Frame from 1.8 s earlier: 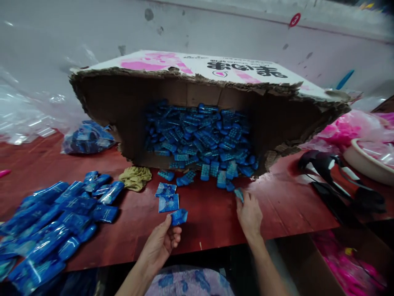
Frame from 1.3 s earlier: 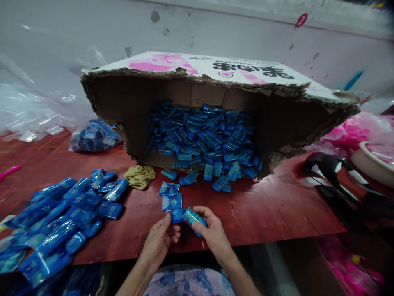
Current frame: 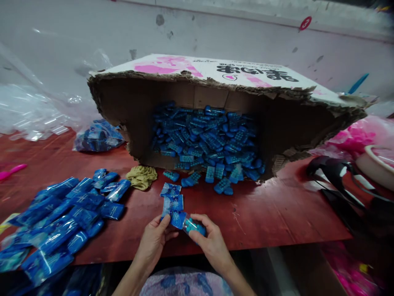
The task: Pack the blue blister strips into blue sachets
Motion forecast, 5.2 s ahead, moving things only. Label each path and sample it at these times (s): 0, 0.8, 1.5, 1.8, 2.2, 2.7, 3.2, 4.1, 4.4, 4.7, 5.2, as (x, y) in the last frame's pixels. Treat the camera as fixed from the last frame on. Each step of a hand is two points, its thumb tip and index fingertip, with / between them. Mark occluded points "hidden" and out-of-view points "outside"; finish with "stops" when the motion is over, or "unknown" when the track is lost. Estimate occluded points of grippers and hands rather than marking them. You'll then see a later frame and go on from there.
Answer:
blue sachet: (177, 220) (174, 219) (184, 226) (184, 226) (182, 223) (181, 224) (162, 218) (129, 211) stops
blue sachet: hidden hidden hidden hidden hidden hidden (174, 203) (173, 213) (174, 215) (176, 213) (177, 217)
left hand: (173, 215)/(175, 215) (180, 217)/(180, 216) (185, 229)/(192, 222) (186, 225)/(192, 221) (185, 222)/(191, 219) (185, 223)/(190, 219) (161, 216)/(168, 215) (177, 212)/(176, 213) (180, 211)/(179, 213) (179, 209)/(179, 212) (174, 213)/(176, 220)
right hand: (191, 232)/(189, 218) (187, 235)/(183, 221) (189, 250)/(189, 204) (190, 241)/(189, 206) (189, 240)/(188, 204) (187, 241)/(186, 206) (177, 232)/(176, 212) (182, 212)/(182, 204) (183, 210)/(182, 217) (184, 203)/(186, 215) (195, 189)/(193, 177)

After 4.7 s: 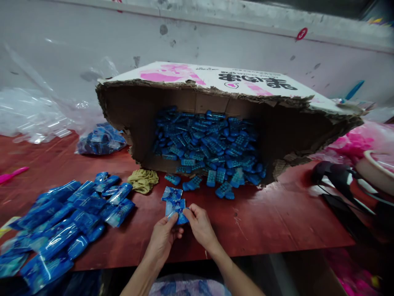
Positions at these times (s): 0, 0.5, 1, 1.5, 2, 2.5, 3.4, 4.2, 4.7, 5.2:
blue sachet: (178, 217) (179, 221) (177, 216) (177, 218) (177, 221) (180, 220) (186, 224) (185, 224) (184, 225) (182, 222)
blue blister strip: (196, 180) (197, 182) (202, 203) (202, 214) (194, 227) (189, 231) hidden hidden hidden hidden
blue blister strip: (189, 185) (190, 186) (189, 202) (186, 204) stops
left hand: (181, 213)/(181, 216) (176, 217)/(178, 224) (174, 217)/(178, 222) (172, 216)/(176, 223) (172, 215)/(177, 223) (182, 220)/(181, 219) (188, 230)/(193, 225) (190, 227)/(193, 220) (187, 228)/(193, 224) (183, 220)/(190, 218)
right hand: (186, 207)/(188, 219) (196, 193)/(194, 181) (203, 211)/(198, 200) (204, 220)/(200, 210) (197, 239)/(189, 226) (188, 238)/(184, 226) (194, 245)/(190, 206) (196, 230)/(192, 207) (193, 237)/(191, 207) (192, 217)/(187, 209)

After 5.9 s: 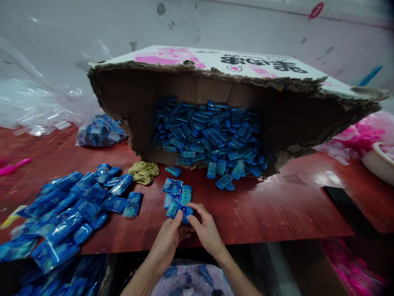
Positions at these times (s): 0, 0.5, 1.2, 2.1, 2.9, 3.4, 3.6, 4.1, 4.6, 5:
blue sachet: (180, 212) (177, 213) (177, 215) (178, 217) (162, 210) (130, 192) stops
blue blister strip: (187, 195) (187, 195) (187, 195) (187, 195) (187, 195) (197, 181) (199, 185) stops
left hand: (182, 210)/(190, 214) (173, 208)/(174, 204) (171, 206)/(171, 213) (179, 212)/(183, 211) (163, 206)/(163, 203) (139, 205)/(139, 203) (163, 206)/(163, 206) (172, 207)/(167, 206) (178, 208)/(178, 207) (180, 205)/(178, 207)
right hand: (189, 216)/(186, 205) (186, 215)/(187, 210) (184, 218)/(186, 207) (182, 228)/(189, 203) (185, 220)/(183, 203) (187, 197)/(183, 193) (180, 201)/(178, 200) (181, 201)/(180, 205) (183, 204)/(180, 209) (185, 205)/(184, 213)

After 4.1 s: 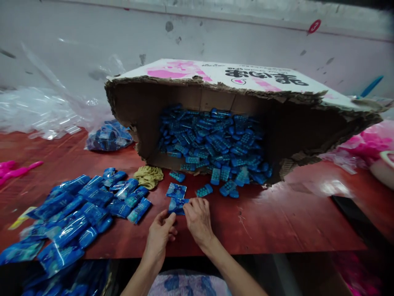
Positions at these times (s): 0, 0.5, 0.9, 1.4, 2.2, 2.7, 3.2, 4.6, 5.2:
blue blister strip: (204, 191) (204, 191) (204, 191) (202, 191) (199, 216) (197, 220) (197, 224) hidden hidden
blue sachet: (178, 206) (181, 211) (181, 212) (183, 217) (181, 211) (181, 211) (184, 214) (178, 214) (108, 204)
left hand: (177, 212)/(171, 210) (183, 212)/(183, 212) (185, 210)/(183, 212) (180, 213)/(180, 221) (176, 212)/(179, 217) (173, 208)/(180, 216) (176, 210)/(178, 211) (175, 213)/(182, 214) (151, 200)/(153, 196)
right hand: (186, 206)/(185, 210) (187, 209)/(184, 214) (189, 210)/(189, 218) (204, 195)/(200, 188) (202, 224)/(198, 212) (200, 227)/(196, 215) (196, 232)/(193, 219) (190, 228)/(189, 206) (187, 206)/(185, 211)

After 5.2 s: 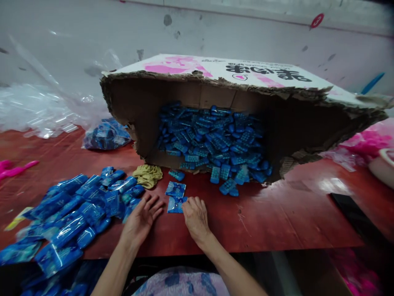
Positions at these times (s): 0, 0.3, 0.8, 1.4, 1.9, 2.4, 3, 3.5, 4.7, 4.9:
blue sachet: (130, 211) (111, 213) (113, 217) stops
blue sachet: (176, 205) (177, 204) (175, 213) (183, 217) (183, 219) (180, 211) (179, 213) (179, 215) (186, 225) (187, 225)
blue blister strip: (227, 187) (227, 187) (227, 187) (227, 187) (227, 186) (202, 207) (197, 221) (194, 219) hidden hidden
left hand: (150, 200)/(152, 196) (130, 203)/(133, 200) (180, 213)/(178, 214) (186, 213)/(186, 217) (180, 214)/(182, 221) (177, 209)/(176, 214) (176, 210)/(177, 213) (177, 211)/(176, 211) (188, 222)/(195, 215) (189, 221)/(193, 219)
right hand: (186, 205)/(184, 210) (186, 205)/(185, 207) (186, 214)/(182, 216) (190, 211)/(190, 222) (225, 189)/(228, 182) (205, 204)/(203, 198) (200, 218)/(195, 211) (199, 219)/(193, 212) (193, 244)/(195, 200) (193, 241)/(194, 202)

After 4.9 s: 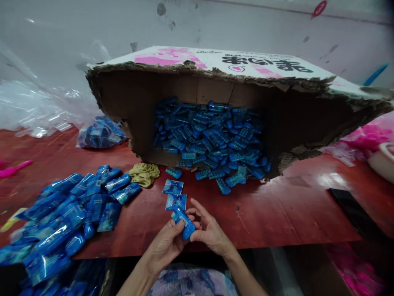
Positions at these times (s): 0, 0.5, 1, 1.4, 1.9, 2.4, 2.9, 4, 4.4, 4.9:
blue sachet: (183, 224) (176, 216) (136, 213) stops
blue sachet: (176, 201) (176, 201) (174, 201) (174, 203) (174, 210) (177, 210) (180, 216) (178, 215) (176, 214) (180, 221)
blue blister strip: hidden hidden (202, 175) (202, 175) (202, 175) (202, 175) (196, 181) (198, 207) (196, 210) (186, 225)
left hand: (185, 220)/(190, 217) (173, 213)/(178, 208) (156, 214)/(159, 210) (170, 211)/(170, 210) (178, 210)/(179, 209) (180, 207)/(181, 209) (176, 211)/(176, 218) (173, 213)/(177, 217) (172, 214)/(174, 215) (177, 215)/(178, 212)
right hand: (190, 239)/(190, 201) (189, 222)/(187, 204) (184, 202)/(182, 206) (187, 199)/(184, 202) (186, 210)/(186, 201) (185, 205)/(186, 214) (200, 185)/(194, 178) (201, 205)/(203, 193) (197, 213)/(203, 200) (193, 230)/(188, 220)

